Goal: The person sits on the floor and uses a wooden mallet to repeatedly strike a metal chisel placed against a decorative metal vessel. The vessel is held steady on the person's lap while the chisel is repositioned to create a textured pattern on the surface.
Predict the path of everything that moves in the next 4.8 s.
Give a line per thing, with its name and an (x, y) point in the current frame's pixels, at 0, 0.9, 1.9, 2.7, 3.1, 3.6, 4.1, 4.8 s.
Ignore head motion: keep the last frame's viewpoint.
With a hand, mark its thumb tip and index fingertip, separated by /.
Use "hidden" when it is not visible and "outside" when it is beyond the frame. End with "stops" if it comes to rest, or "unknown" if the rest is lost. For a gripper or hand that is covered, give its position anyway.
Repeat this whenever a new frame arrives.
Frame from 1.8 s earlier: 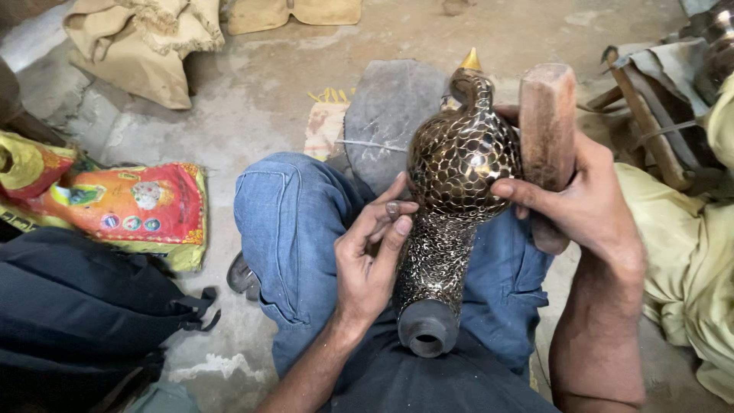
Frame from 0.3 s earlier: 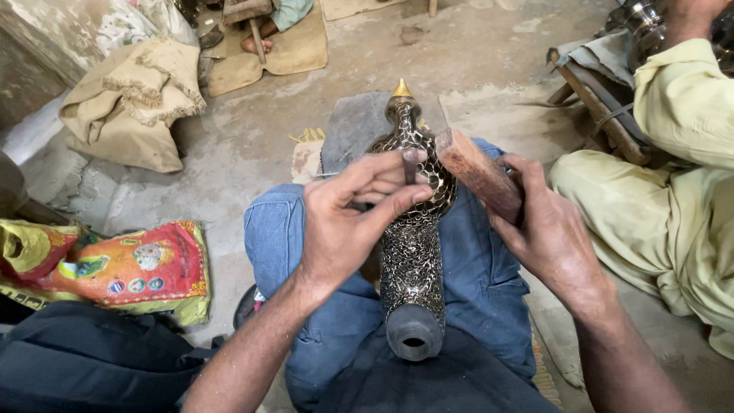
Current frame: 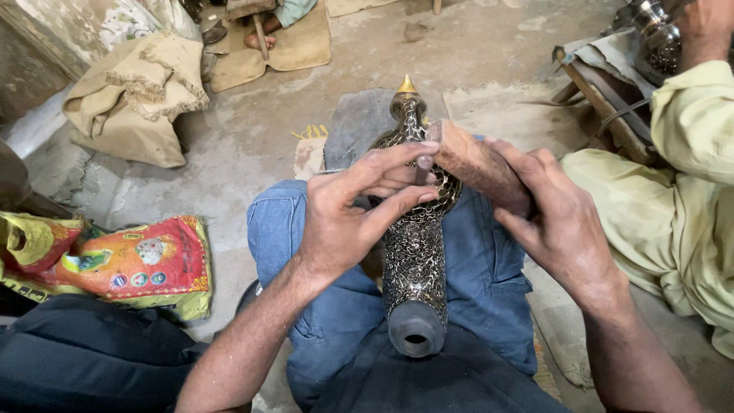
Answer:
wooden mallet: (484, 169) (520, 150) (590, 169) (546, 156) (523, 166) (562, 156) (586, 125) (506, 141)
small metal chisel: (422, 171) (438, 183) (444, 182) (448, 181) (450, 179) (454, 177) (460, 178) (445, 165)
left hand: (419, 194)/(420, 150) (434, 204)/(431, 172) (432, 204)/(437, 165) (433, 202)/(441, 165) (433, 198)/(437, 172) (437, 200)/(447, 161) (441, 203)/(453, 160) (439, 192)/(437, 155)
right hand: (502, 218)/(500, 148) (523, 154)/(531, 117) (560, 149)/(592, 127) (555, 160)/(567, 134) (569, 170)/(583, 130) (559, 168)/(579, 144) (557, 166)/(578, 147) (523, 154)/(543, 139)

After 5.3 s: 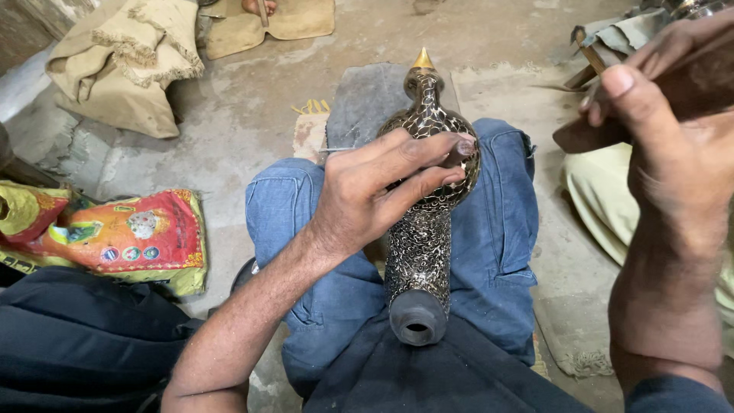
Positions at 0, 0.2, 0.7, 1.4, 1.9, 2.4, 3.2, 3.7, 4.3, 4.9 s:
wooden mallet: (671, 92) (603, 111) (616, 87) (542, 133) (636, 79) (539, 141) (493, 126) (497, 156) (476, 134) (479, 121)
small metal chisel: (459, 153) (462, 150) (462, 150) (465, 152) (467, 153) (440, 172) (405, 198) hidden hidden hidden
left hand: (450, 180)/(453, 137) (451, 180)/(454, 137) (451, 179)/(456, 134) (449, 176)/(452, 142) (450, 182)/(460, 138) (446, 176)/(455, 142) (425, 196)/(407, 185) (397, 205)/(402, 199) (413, 174)/(399, 167) (417, 177)/(400, 163)
right hand: (590, 85)/(609, 81) (577, 128)/(595, 103) (565, 128)/(591, 101) (564, 140)/(595, 112) (554, 136)/(593, 104) (577, 149)/(594, 120) (551, 137)/(542, 97) (542, 127)/(532, 100) (519, 115)/(516, 81) (509, 108)/(512, 77)

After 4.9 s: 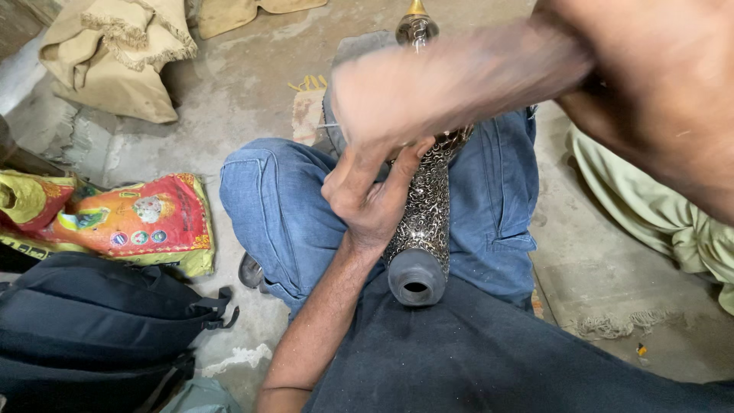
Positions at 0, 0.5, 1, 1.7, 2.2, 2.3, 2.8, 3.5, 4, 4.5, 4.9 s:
wooden mallet: (476, 80) (483, 103) (489, 99) (504, 95) (539, 79) (521, 75) (527, 52) (507, 81) (517, 73) (484, 90) (491, 67)
left hand: (416, 146)/(398, 133) (418, 148)/(397, 133) (417, 148)/(398, 135) (418, 149)/(402, 141) (412, 145)/(404, 137) (421, 146)/(409, 132) (420, 140)/(413, 130) (422, 140)/(418, 122) (412, 142)/(391, 125) (412, 143)/(389, 122) (418, 146)/(397, 135)
right hand: (508, 64)/(510, 29) (569, 72)/(558, 48) (541, 80)/(533, 43) (582, 78)/(557, 44) (575, 76)/(550, 43) (574, 77)/(549, 44) (564, 75)/(544, 40) (565, 75)/(548, 39) (564, 70)/(548, 35) (556, 70)/(543, 35) (554, 69)/(539, 36)

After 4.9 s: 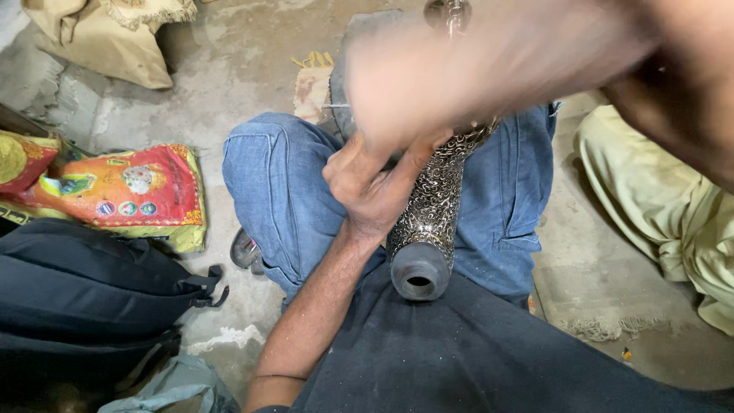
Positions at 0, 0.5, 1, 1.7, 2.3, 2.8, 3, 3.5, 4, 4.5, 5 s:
wooden mallet: (516, 57) (529, 40) (538, 45) (524, 61) (505, 89) (529, 67) (517, 79) (541, 44) (519, 20) (501, 43) (462, 28)
small metal chisel: hidden hidden hidden hidden hidden hidden hidden (418, 125) (384, 112) (404, 111) (423, 110)
left hand: (429, 135)/(409, 122) (429, 131)/(410, 105) (421, 132)/(403, 116) (422, 131)/(407, 120) (422, 136)/(404, 121) (427, 137)/(410, 117) (428, 133)/(413, 115) (428, 135)/(418, 112) (410, 119)/(394, 91) (415, 119)/(391, 91) (437, 115)/(428, 105)
right hand: (582, 66)/(572, 29) (578, 62)/(572, 26) (579, 65)/(573, 28) (572, 61)/(570, 26) (574, 63)/(572, 28) (575, 63)/(576, 26) (575, 63)/(576, 28) (567, 57)/(572, 21) (557, 47)/(570, 10) (566, 29)/outside (519, 3)/outside

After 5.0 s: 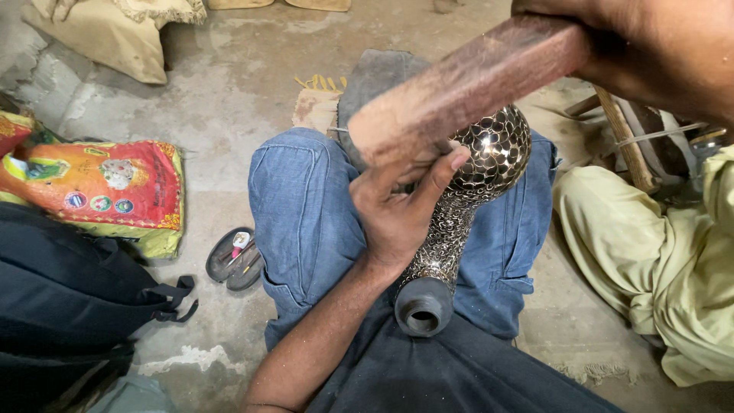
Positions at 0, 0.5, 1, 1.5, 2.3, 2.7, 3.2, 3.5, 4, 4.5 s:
wooden mallet: (484, 80) (492, 30) (500, 83) (495, 54) (503, 90) (494, 94) (462, 83) (491, 112) (473, 92) (467, 72)
small metal chisel: (440, 147) (436, 138) (441, 148) (430, 137) (433, 151) (429, 154) (423, 158) stops
left hand: (453, 154)/(446, 144) (450, 157)/(434, 124) (452, 158)/(437, 139) (445, 153)/(428, 122) (439, 157)/(429, 134) (442, 162)/(422, 143) (439, 167)/(419, 138) (439, 170)/(418, 145) (442, 171)/(424, 153) (440, 176)/(424, 157)
right hand: (537, 68)/(520, 17) (575, 64)/(550, 29) (564, 66)/(550, 32) (572, 68)/(569, 39) (560, 84)/(555, 52) (560, 92)/(557, 61) (562, 94)/(560, 65) (565, 94)/(565, 65) (565, 95)/(568, 67) (554, 105)/(556, 79)

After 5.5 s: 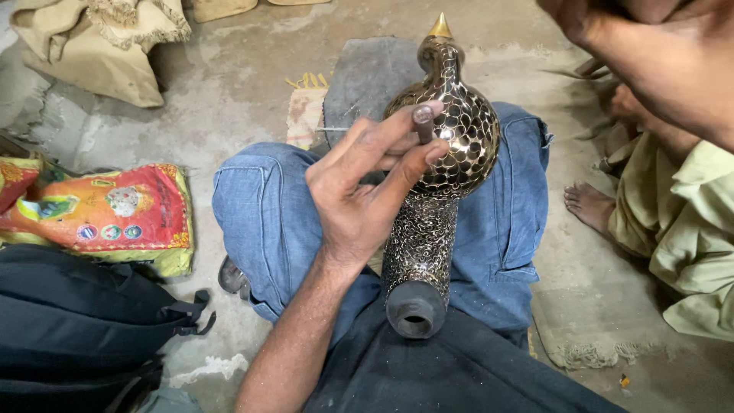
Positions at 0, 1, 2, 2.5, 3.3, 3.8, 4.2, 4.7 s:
wooden mallet: hidden (488, 60) (587, 24) (687, 6) (603, 27) (560, 30) (660, 21) (521, 44)
small metal chisel: (424, 125) (422, 130) (473, 109) (476, 109) (476, 110) (475, 109) (475, 109) (443, 91)
left hand: (433, 148)/(417, 111) (430, 146)/(420, 115) (469, 146)/(463, 97) (468, 148)/(464, 96) (467, 145)/(466, 98) (466, 148)/(470, 98) (459, 145)/(456, 104) (453, 124)/(445, 83)
right hand: (565, 40)/(575, 39) (546, 72)/(558, 41) (589, 56)/(602, 38) (595, 64)/(611, 26) (581, 67)/(599, 35) (580, 67)/(597, 39) (572, 69)/(593, 42) (575, 63)/(569, 18)

